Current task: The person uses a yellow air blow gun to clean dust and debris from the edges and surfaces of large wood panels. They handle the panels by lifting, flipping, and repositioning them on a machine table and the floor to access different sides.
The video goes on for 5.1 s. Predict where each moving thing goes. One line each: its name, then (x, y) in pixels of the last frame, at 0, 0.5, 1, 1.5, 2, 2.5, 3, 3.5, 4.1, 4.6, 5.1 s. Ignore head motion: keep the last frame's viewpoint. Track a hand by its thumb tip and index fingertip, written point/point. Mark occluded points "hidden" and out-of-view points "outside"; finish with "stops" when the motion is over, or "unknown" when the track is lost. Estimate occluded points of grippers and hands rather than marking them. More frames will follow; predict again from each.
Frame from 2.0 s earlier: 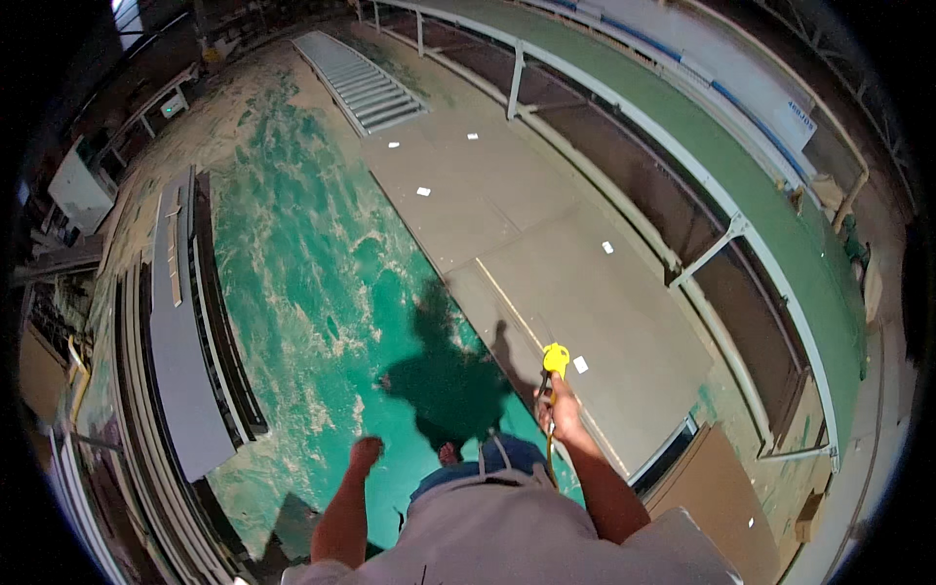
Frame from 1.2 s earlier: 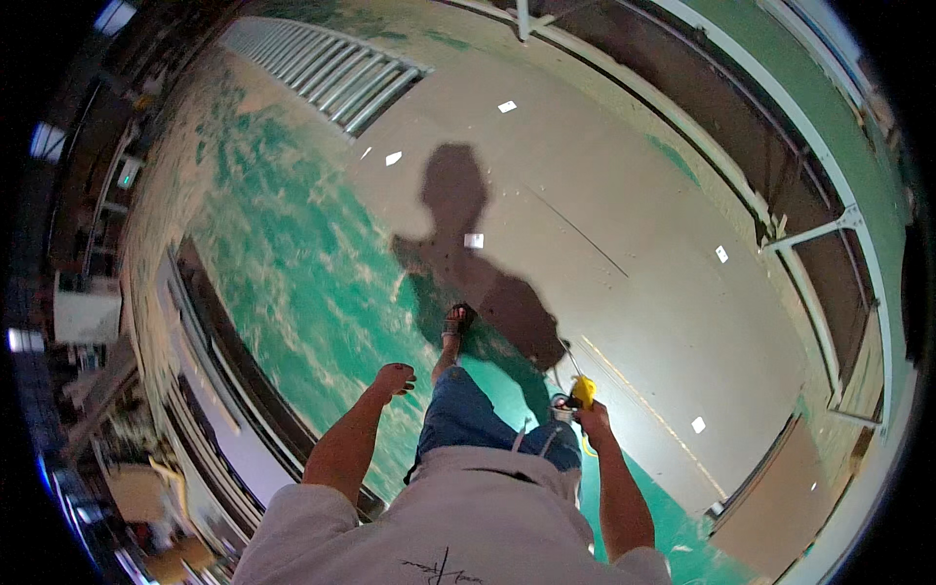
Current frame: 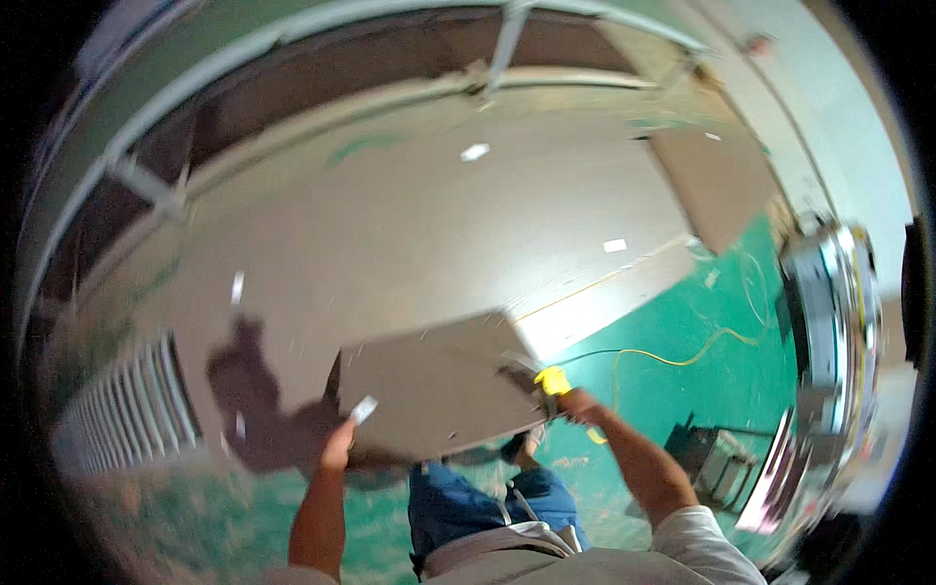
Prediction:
yellow air blow gun: (553, 382) (643, 383) (749, 351) (784, 374) (810, 354) (824, 346) (830, 331) (834, 344) (843, 342) (843, 330) (844, 315)
gray-brown wood panel with drilled holes: (434, 388) (598, 326) (722, 258) (792, 301) (814, 296) (828, 300) (831, 293) (828, 293) (836, 293) stops
left hand: (351, 422)/(357, 426) (526, 326)/(502, 333) (668, 222)/(653, 230) (772, 241)/(760, 247) (799, 248)/(792, 254) (817, 256)/(812, 261) (821, 262)/(818, 268) (822, 265)/(819, 269) (831, 282)/(831, 277) (834, 308)/(834, 304) (830, 284)/(829, 278)
right hand: (552, 406)/(557, 411) (640, 395)/(635, 414) (748, 354)/(738, 363) (782, 374)/(777, 375) (809, 351)/(806, 353) (823, 344)/(822, 345) (830, 331)/(828, 333) (832, 340)/(831, 343) (844, 346)/(841, 339) (845, 333)/(841, 335) (847, 318)/(844, 322)

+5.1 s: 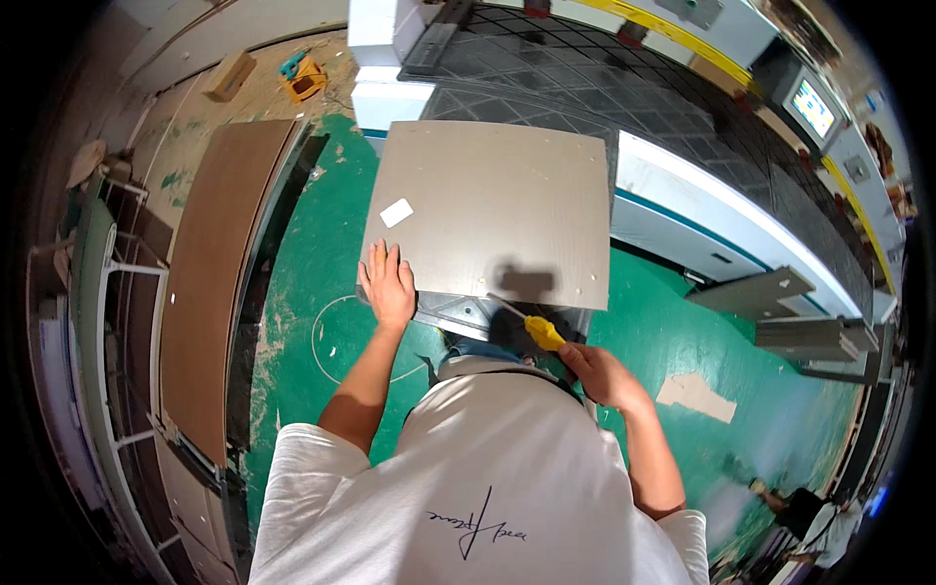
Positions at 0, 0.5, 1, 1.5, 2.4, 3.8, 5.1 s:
yellow air blow gun: (543, 333) (437, 290) (436, 213) (439, 158) (605, 195) (440, 140) (453, 283)
left hand: (405, 265)/(395, 247) (356, 264)/(352, 257) (388, 225)/(371, 217) (417, 151)/(387, 141) (551, 171)/(545, 136) (391, 177)/(377, 168) (355, 248)/(378, 212)
right hand: (563, 346)/(562, 364) (457, 299)/(470, 310) (445, 231)/(450, 232) (444, 168)/(451, 167) (613, 202)/(602, 206) (443, 156)/(440, 171) (492, 298)/(489, 293)

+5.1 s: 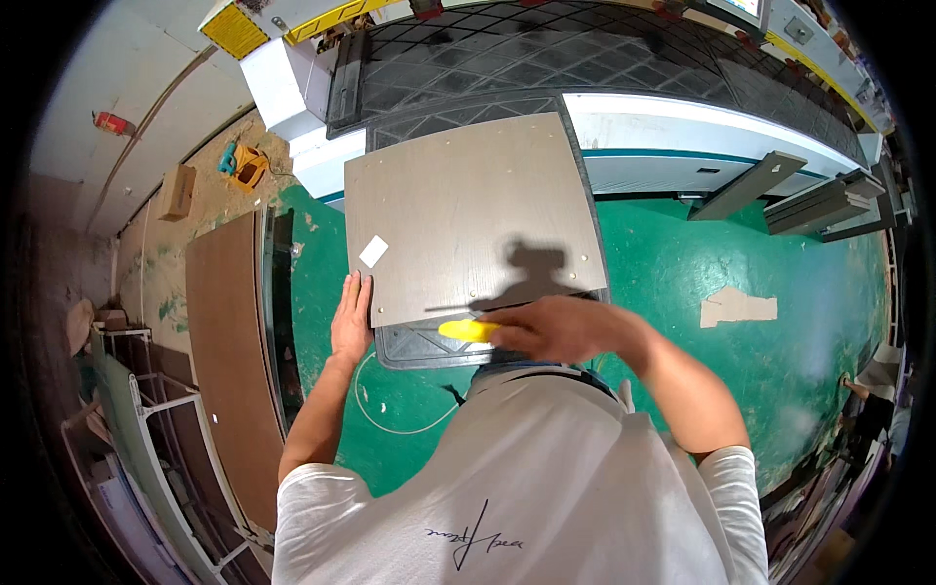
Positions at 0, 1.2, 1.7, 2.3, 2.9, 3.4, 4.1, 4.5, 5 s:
yellow air blow gun: (465, 331) (532, 214) (607, 195) (423, 268) (433, 208) (608, 134) (558, 261) (581, 304) (568, 292)
gray-brown wood panel with drilled holes: (471, 219) (433, 117) (431, 118) (424, 123) (430, 106) (440, 107) (425, 105) (458, 135) (503, 228)
left hand: (361, 318)/(367, 278) (390, 44)/(361, 52) (373, 28)/(353, 41) (382, 23)/(361, 33) (392, 41)/(353, 47) (390, 47)/(344, 40) (373, 38)/(336, 37) (406, 57)/(387, 51) (453, 149)/(446, 133)
right hand: (508, 332)/(504, 322) (566, 252)/(532, 244) (600, 210)/(584, 223) (436, 279)/(429, 262) (479, 216)/(453, 224) (620, 132)/(611, 161) (582, 282)/(568, 281) (602, 313)/(585, 322) (582, 306)/(559, 323)

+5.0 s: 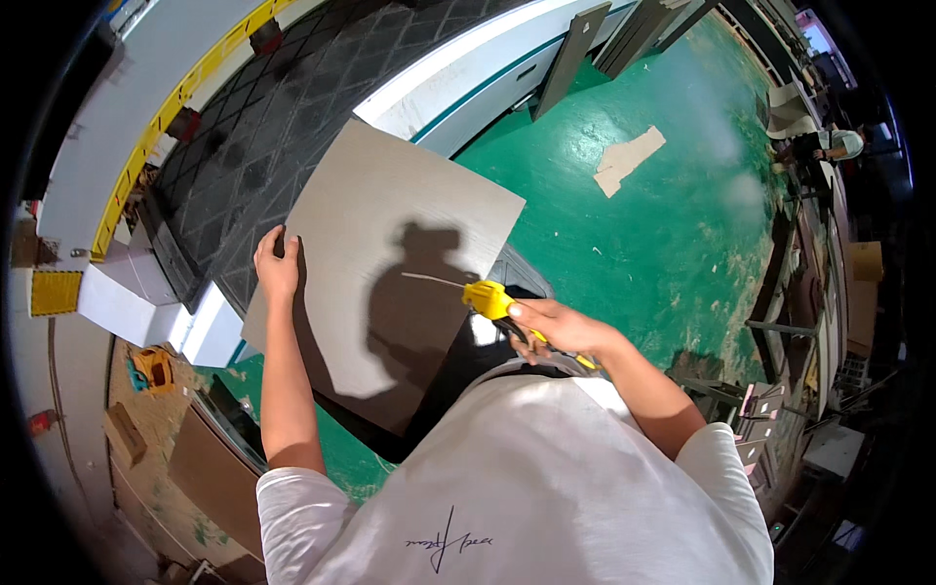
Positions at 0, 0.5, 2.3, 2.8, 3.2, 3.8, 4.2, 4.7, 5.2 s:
yellow air blow gun: (488, 300) (426, 248) (285, 254) (283, 252) (280, 249) (281, 252) (290, 244) (289, 241) (301, 258)
left hand: (294, 240)/(277, 230) (447, 341)/(438, 314) (313, 259)/(289, 253) (307, 261)/(289, 251) (307, 260)/(285, 251) (308, 261)/(285, 253) (319, 253)/(297, 248) (318, 251)/(296, 244) (316, 289)/(311, 282)
right hand: (511, 305)/(502, 328) (422, 310)/(416, 275) outside outside outside outside outside outside outside

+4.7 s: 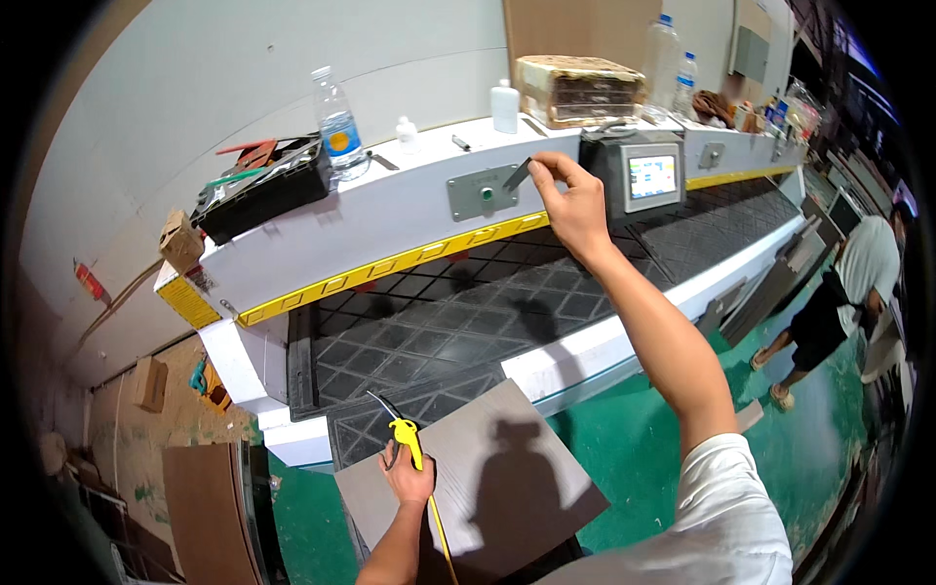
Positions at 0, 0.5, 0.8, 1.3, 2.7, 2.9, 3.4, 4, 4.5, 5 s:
yellow air blow gun: (407, 436) (410, 456) (394, 523) outside (482, 491) stops
flat metal blade: (518, 175) (619, 358) (612, 394) (538, 499) (535, 521) (534, 507) (526, 493) (477, 576) (517, 538) (589, 442)
small cylindrical metal bit: (461, 142) (461, 142) (461, 142) hidden (456, 151) (480, 180) (492, 503) (456, 576) (494, 547) (526, 410)
left hand: (425, 458)/(411, 441) (409, 485)/(407, 477) (395, 541)/(385, 533) outside (461, 156)/(460, 143) (489, 186)/(482, 172) (499, 511)/(490, 477) (470, 578)/(456, 554) (504, 556)/(494, 532) (532, 418)/(521, 400)
right hand: (532, 169)/(531, 163) (634, 345)/(631, 316) (612, 381)/(606, 364) (537, 496)/(534, 490) (539, 519)/(532, 517) (540, 504)/(533, 504) (526, 493)/(528, 486) (484, 577)/(489, 572) (520, 545)/(529, 538) (583, 439)/(584, 435)

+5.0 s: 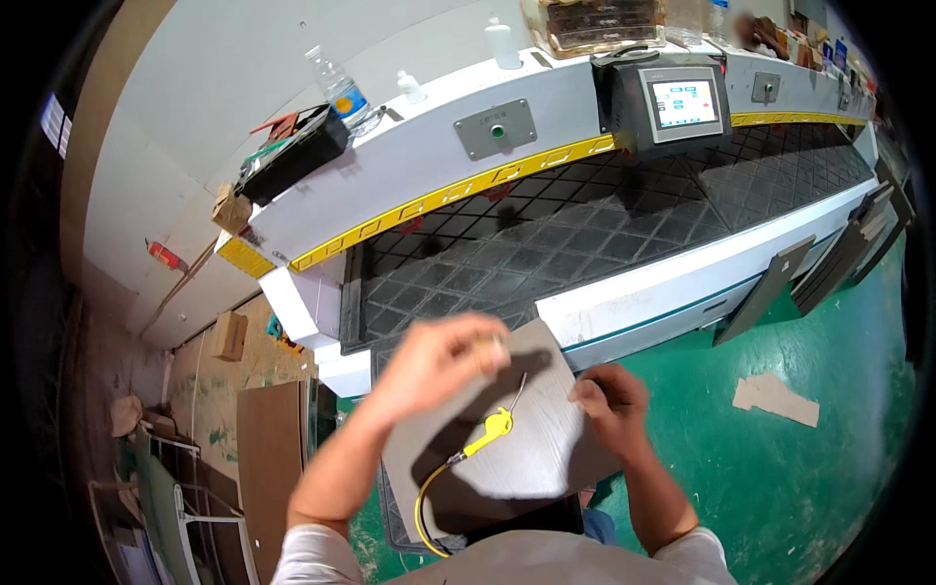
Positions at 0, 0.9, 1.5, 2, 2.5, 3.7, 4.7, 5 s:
yellow air blow gun: (496, 427) (496, 427) (463, 437) (506, 311) (504, 313) (501, 301) (515, 329) (515, 339)
flat metal blade: (576, 395) (610, 461) (613, 404) (612, 411) (589, 391) (593, 394) (569, 359) (573, 354)
left hand: (502, 357)/(499, 338) (490, 373)/(483, 371) (456, 456)/(450, 451) (513, 326)/(513, 338) (502, 285)/(513, 286) (507, 291)/(510, 288) (520, 296)/(524, 303) (522, 296)/(525, 304)
right hand: (571, 390)/(576, 387) (599, 457)/(602, 464) (613, 405)/(614, 403) (612, 408)/(613, 408) (589, 390)/(592, 391) (596, 393)/(598, 393) (568, 358)/(573, 361) (571, 352)/(576, 357)

